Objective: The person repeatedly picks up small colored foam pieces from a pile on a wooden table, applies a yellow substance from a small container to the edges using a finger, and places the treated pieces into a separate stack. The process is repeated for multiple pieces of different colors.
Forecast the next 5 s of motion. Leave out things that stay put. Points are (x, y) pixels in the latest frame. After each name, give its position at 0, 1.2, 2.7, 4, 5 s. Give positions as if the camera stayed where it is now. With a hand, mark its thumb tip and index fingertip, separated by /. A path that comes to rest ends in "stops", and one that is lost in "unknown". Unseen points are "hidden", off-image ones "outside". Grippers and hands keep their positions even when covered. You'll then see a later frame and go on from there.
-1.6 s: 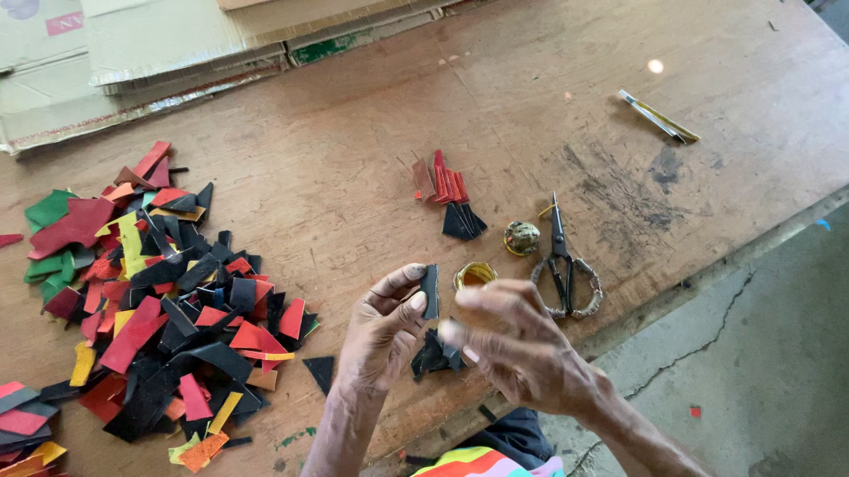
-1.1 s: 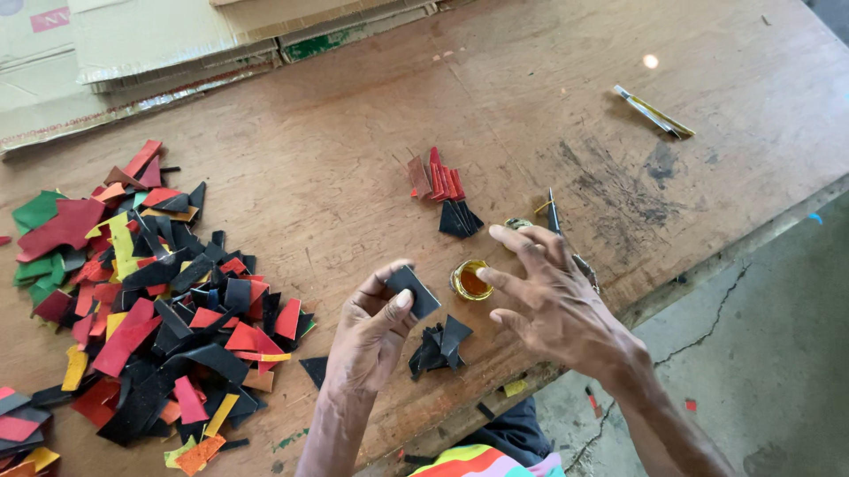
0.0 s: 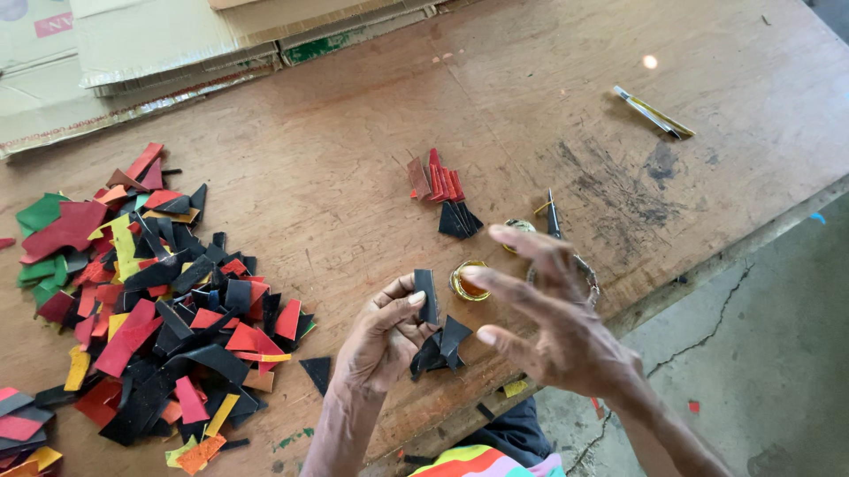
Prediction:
black rectangular foam piece: (426, 295) (419, 289) (442, 228) stops
red tapered foam piece: (287, 319) (287, 319) (287, 319) (336, 294) (343, 291)
left hand: (418, 296)/(422, 280) (408, 290)/(415, 274) (376, 277)/(376, 265) (341, 304)/(334, 288) (337, 294)/(338, 279)
right hand: (481, 335)/(472, 276) (466, 388)/(439, 380) (512, 318)/(509, 268) (481, 322)/(465, 278) (466, 302)/(461, 270)

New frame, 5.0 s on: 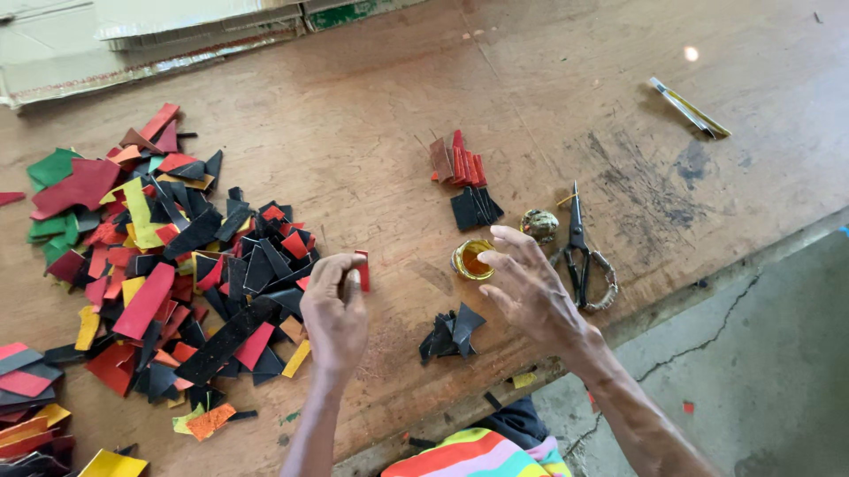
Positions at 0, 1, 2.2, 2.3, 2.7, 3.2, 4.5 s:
red tapered foam piece: (362, 270) (449, 298) (450, 305) (456, 312) (435, 302) (439, 303) (443, 148)
left hand: (353, 272)/(355, 257) (434, 300)/(438, 275) (449, 307)/(439, 261) (450, 322)/(446, 281) (428, 295)/(432, 275) (430, 296)/(436, 271) (430, 168)/(433, 162)
right hand: (484, 292)/(483, 259) (470, 365)/(466, 273) (472, 311)/(505, 241) (476, 308)/(502, 235) (477, 321)/(461, 284) (481, 309)/(471, 271) (524, 293)/(513, 260)

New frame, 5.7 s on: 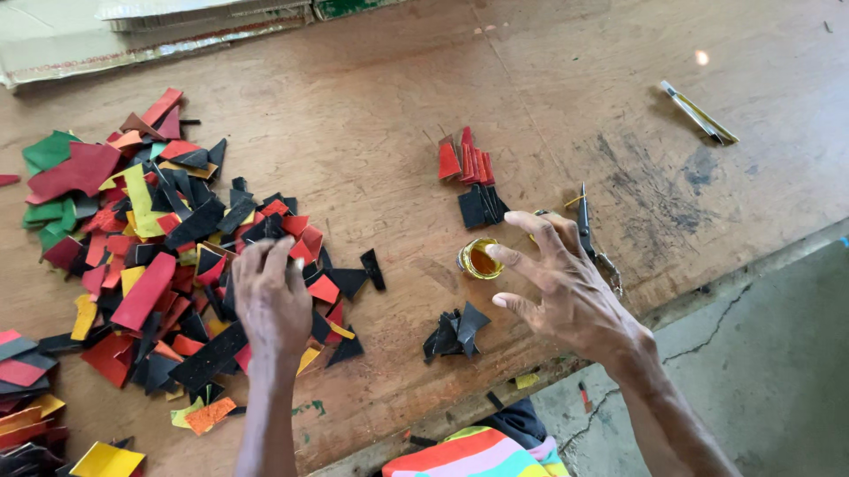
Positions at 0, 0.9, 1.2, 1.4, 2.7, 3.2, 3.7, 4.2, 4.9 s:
small red foam piece: hidden (366, 302) (394, 279) (415, 286) (440, 304) (420, 284) (373, 299) (530, 380) (75, 138)
left hand: (300, 265)/(289, 240) (369, 300)/(356, 277) (390, 281)/(384, 268) (405, 289)/(404, 270) (431, 303)/(424, 278) (417, 284)/(421, 262) (362, 287)/(367, 269) (520, 364)/(530, 359) (168, 241)/(115, 194)
right hand: (497, 306)/(491, 256) (500, 302)/(495, 269) (508, 288)/(509, 251) (486, 335)/(483, 271) (456, 302)/(462, 239) (474, 283)/(483, 228) (464, 286)/(466, 232) (505, 270)/(511, 222) (500, 282)/(496, 246)

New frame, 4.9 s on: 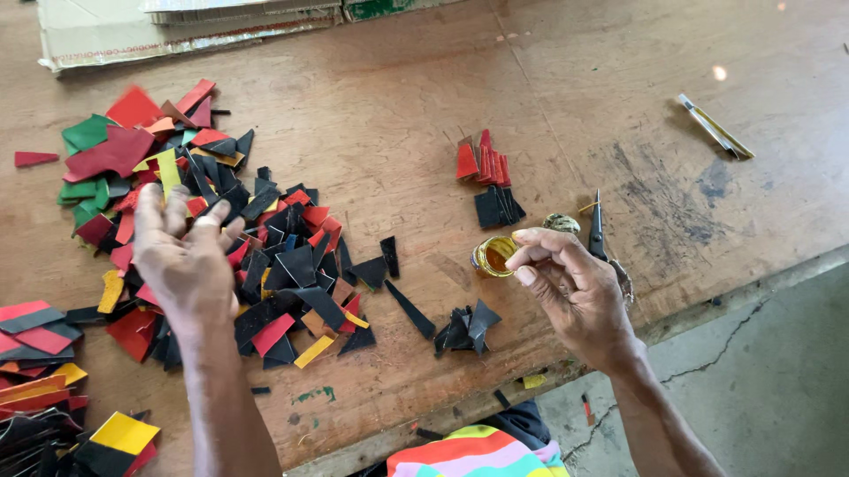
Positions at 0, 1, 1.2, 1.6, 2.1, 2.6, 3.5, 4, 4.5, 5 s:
small red foam piece: (134, 107) (123, 121) stops
narrow black foam piece: (390, 256) (413, 241) (434, 259) (451, 275) (449, 265) (443, 260) (461, 281) (423, 274) (414, 264) (448, 263)
left hand: (207, 214)/(162, 166) (409, 251)/(409, 236) (420, 262)/(422, 240) (435, 275)/(440, 249) (432, 267)/(436, 239) (429, 270)/(429, 233) (445, 286)/(450, 245) (413, 283)/(413, 243) (403, 273)/(402, 256) (429, 267)/(431, 244)
right hand: (523, 274)/(522, 238) (489, 300)/(483, 247) (472, 320)/(468, 244) (465, 332)/(465, 244) (465, 342)/(456, 262) (464, 341)/(439, 299) (478, 287)/(464, 250) (513, 294)/(493, 250) (522, 290)/(504, 248) (510, 304)/(518, 246)

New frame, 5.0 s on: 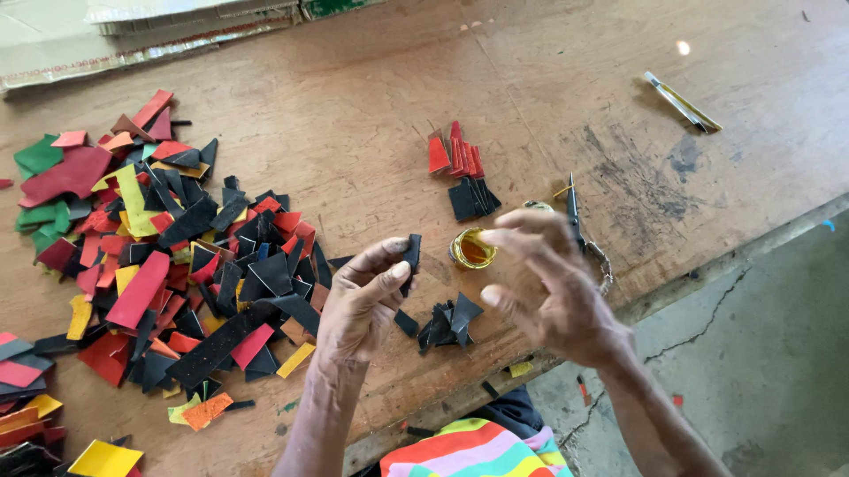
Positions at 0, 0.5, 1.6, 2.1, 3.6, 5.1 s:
narrow black foam piece: (411, 262) (427, 269) (412, 251) (418, 246) (416, 226) (463, 194)
left hand: (401, 267)/(402, 244) (413, 277)/(416, 248) (400, 266)/(400, 229) (404, 266)/(402, 229) (411, 238)/(395, 196) (461, 206)/(472, 196)
right hand: (483, 298)/(485, 240) (442, 330)/(437, 236) (442, 317)/(429, 261) (445, 323)/(419, 284) (466, 338)/(441, 320) (545, 270)/(537, 245)

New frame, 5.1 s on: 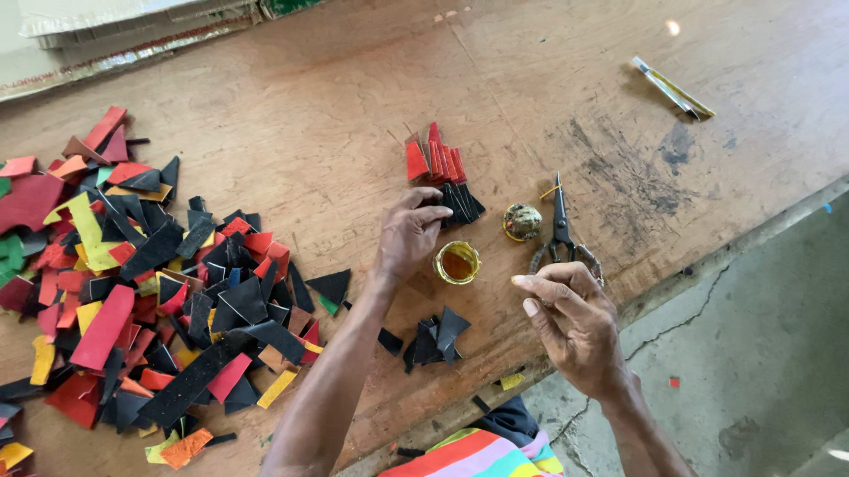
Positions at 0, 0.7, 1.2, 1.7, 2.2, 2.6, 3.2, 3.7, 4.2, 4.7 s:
red-orange trapezoid foam piece: hidden hidden hidden (273, 265) (317, 279) (331, 284) (362, 314) (363, 318) (373, 305) (364, 319)
left hand: (439, 219)/(449, 209) (427, 222)/(444, 213) (397, 223)/(414, 202) (283, 273)/(277, 260) (324, 289)/(308, 257) (322, 288)/(313, 257) (333, 302)/(335, 276) (349, 308)/(346, 289) (325, 304)/(309, 292) (361, 324)/(353, 291)
right hand: (523, 297)/(513, 273) (511, 296)/(497, 270) (497, 307)/(496, 263) (433, 308)/(458, 213) (445, 323)/(434, 246) (366, 334)/(384, 238) (378, 311)/(385, 247) (373, 313)/(391, 262) (386, 308)/(411, 256) (378, 323)/(401, 268)

